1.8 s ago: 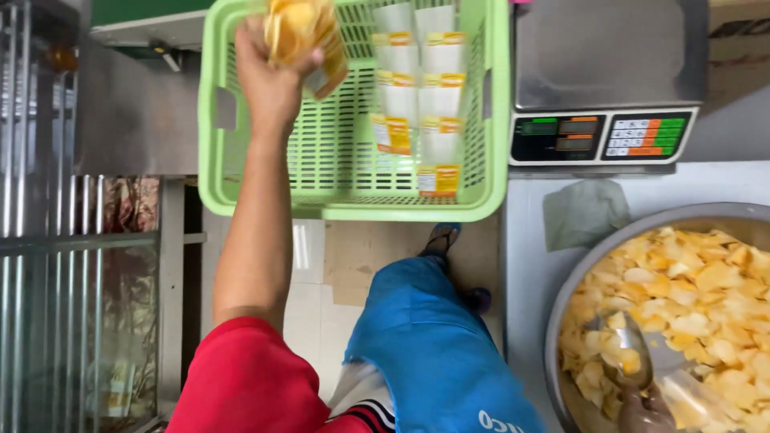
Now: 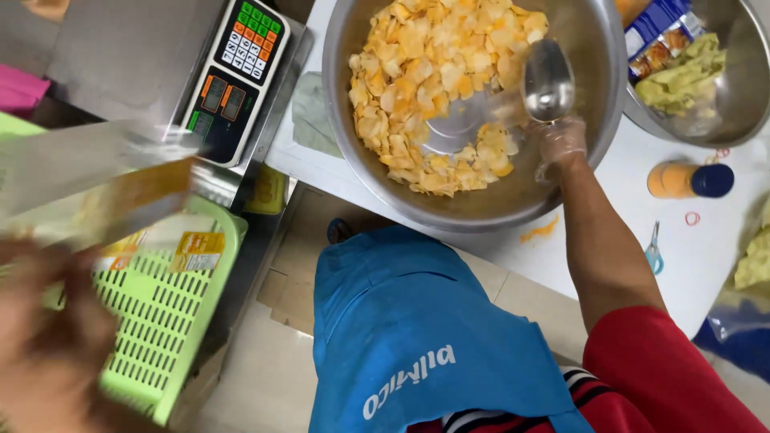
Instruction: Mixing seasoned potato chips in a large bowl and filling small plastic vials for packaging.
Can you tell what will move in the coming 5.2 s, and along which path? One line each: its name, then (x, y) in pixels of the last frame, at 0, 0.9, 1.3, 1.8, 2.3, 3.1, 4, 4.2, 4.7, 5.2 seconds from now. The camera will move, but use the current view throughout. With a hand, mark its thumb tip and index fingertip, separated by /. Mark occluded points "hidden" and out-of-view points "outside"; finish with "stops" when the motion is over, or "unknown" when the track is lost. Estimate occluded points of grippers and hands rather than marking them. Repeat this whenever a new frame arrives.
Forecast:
metal scoop: (547, 82) (476, 125) (464, 127) (498, 101) (429, 119) (504, 9) (415, 111) (427, 90) (470, 22) (478, 99)
clear plastic funnel cup: (511, 114) (460, 172) (442, 160) (307, 109) (316, 97) (448, 67) (327, 75) (333, 65) (441, 62) (386, 57)
clear snack pouch with yellow label: hidden (432, 204) (420, 207) (329, 157) (302, 124) (422, 91) (321, 106) (324, 98) (344, 95) (363, 93)
right hand: (545, 159)/(527, 129) (497, 140)/(494, 129) (477, 167)/(475, 151) (501, 119)/(516, 124) (431, 143)/(435, 139) outside (417, 125)/(416, 115) (465, 98)/(458, 85) (536, 20)/outside (497, 104)/(503, 106)

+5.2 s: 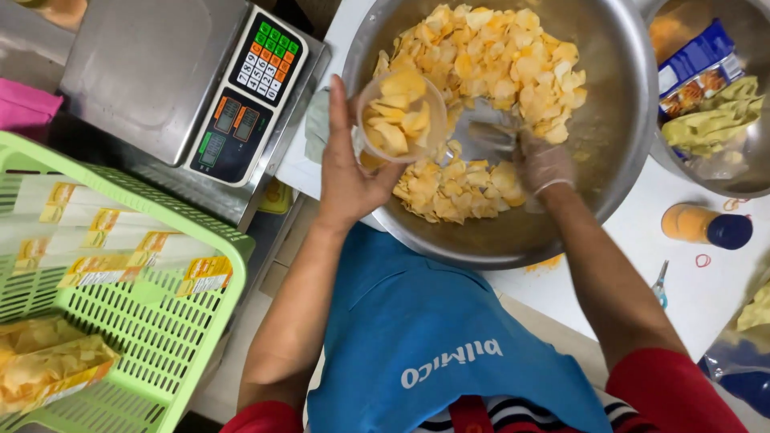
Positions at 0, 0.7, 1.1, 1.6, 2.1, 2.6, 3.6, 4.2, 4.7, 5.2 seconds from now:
metal scoop: (493, 138) (483, 150) (532, 119) (588, 111) (535, 59) (378, 77) (486, 133) (418, 189) (551, 128) (523, 79)
clear plastic funnel cup: (401, 117) (402, 117) (493, 137) (487, 132) (472, 140) (381, 148) (366, 137) (388, 135) (414, 131) (431, 124)
clear snack pouch with yellow label: (373, 156) (371, 157) hidden hidden hidden (346, 178) (339, 180) (348, 173) (360, 167) (375, 166)
left hand: (414, 153)/(334, 83) (416, 161)/(329, 91) (475, 173)/(454, 101) (490, 170)/(443, 88) (454, 189)/(416, 100) (384, 200)/(305, 131) (374, 194)/(303, 140) (374, 187)/(303, 139) (376, 185)/(323, 132) (393, 188)/(340, 128)
right hand: (512, 146)/(519, 148) (516, 175)/(508, 159) (595, 132)/(596, 113) (663, 121)/(658, 100) (508, 155)/(515, 137) (413, 154)/(408, 133) (494, 158)/(504, 161) (428, 200)/(426, 195) (615, 163)/(588, 120) (573, 118)/(572, 54)

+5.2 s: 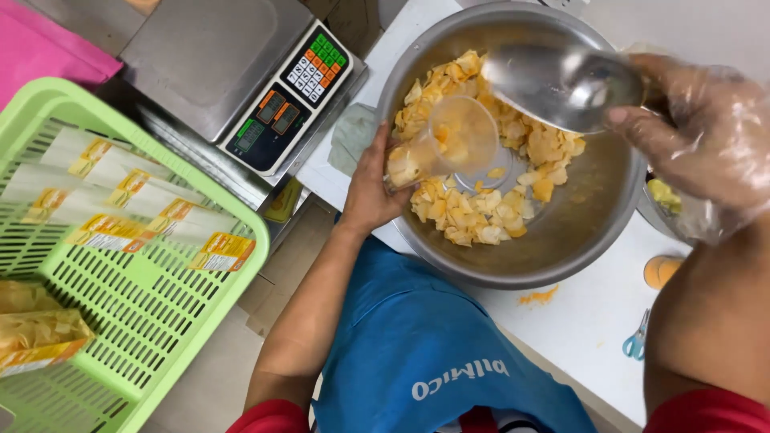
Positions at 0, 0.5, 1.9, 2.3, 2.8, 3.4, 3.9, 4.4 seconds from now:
metal scoop: (563, 87) (434, 80) (472, 176) (437, 194) (460, 187) (480, 174) (524, 145) (513, 180)
clear plastic funnel cup: (461, 135) (414, 160) (520, 152) (520, 152) (520, 152) (520, 152) hidden hidden
clear snack pouch with yellow label: (408, 162) (378, 171) (378, 152) (379, 148) (378, 152) (391, 155) (442, 149) (338, 53)
left hand: (420, 186)/(384, 123) (408, 190)/(365, 126) (403, 181)/(342, 127) (396, 178)/(337, 126) (392, 178)/(340, 126) (398, 179)/(355, 122) (438, 182)/(418, 109) (358, 95)/(299, 24)
right hand: (603, 120)/(605, 70) (439, 157)/(444, 135) (477, 195)/(490, 181) (451, 203)/(451, 201) (465, 206)/(469, 206) (509, 201)/(502, 192) (580, 162)/(576, 121) (553, 208)/(555, 222)

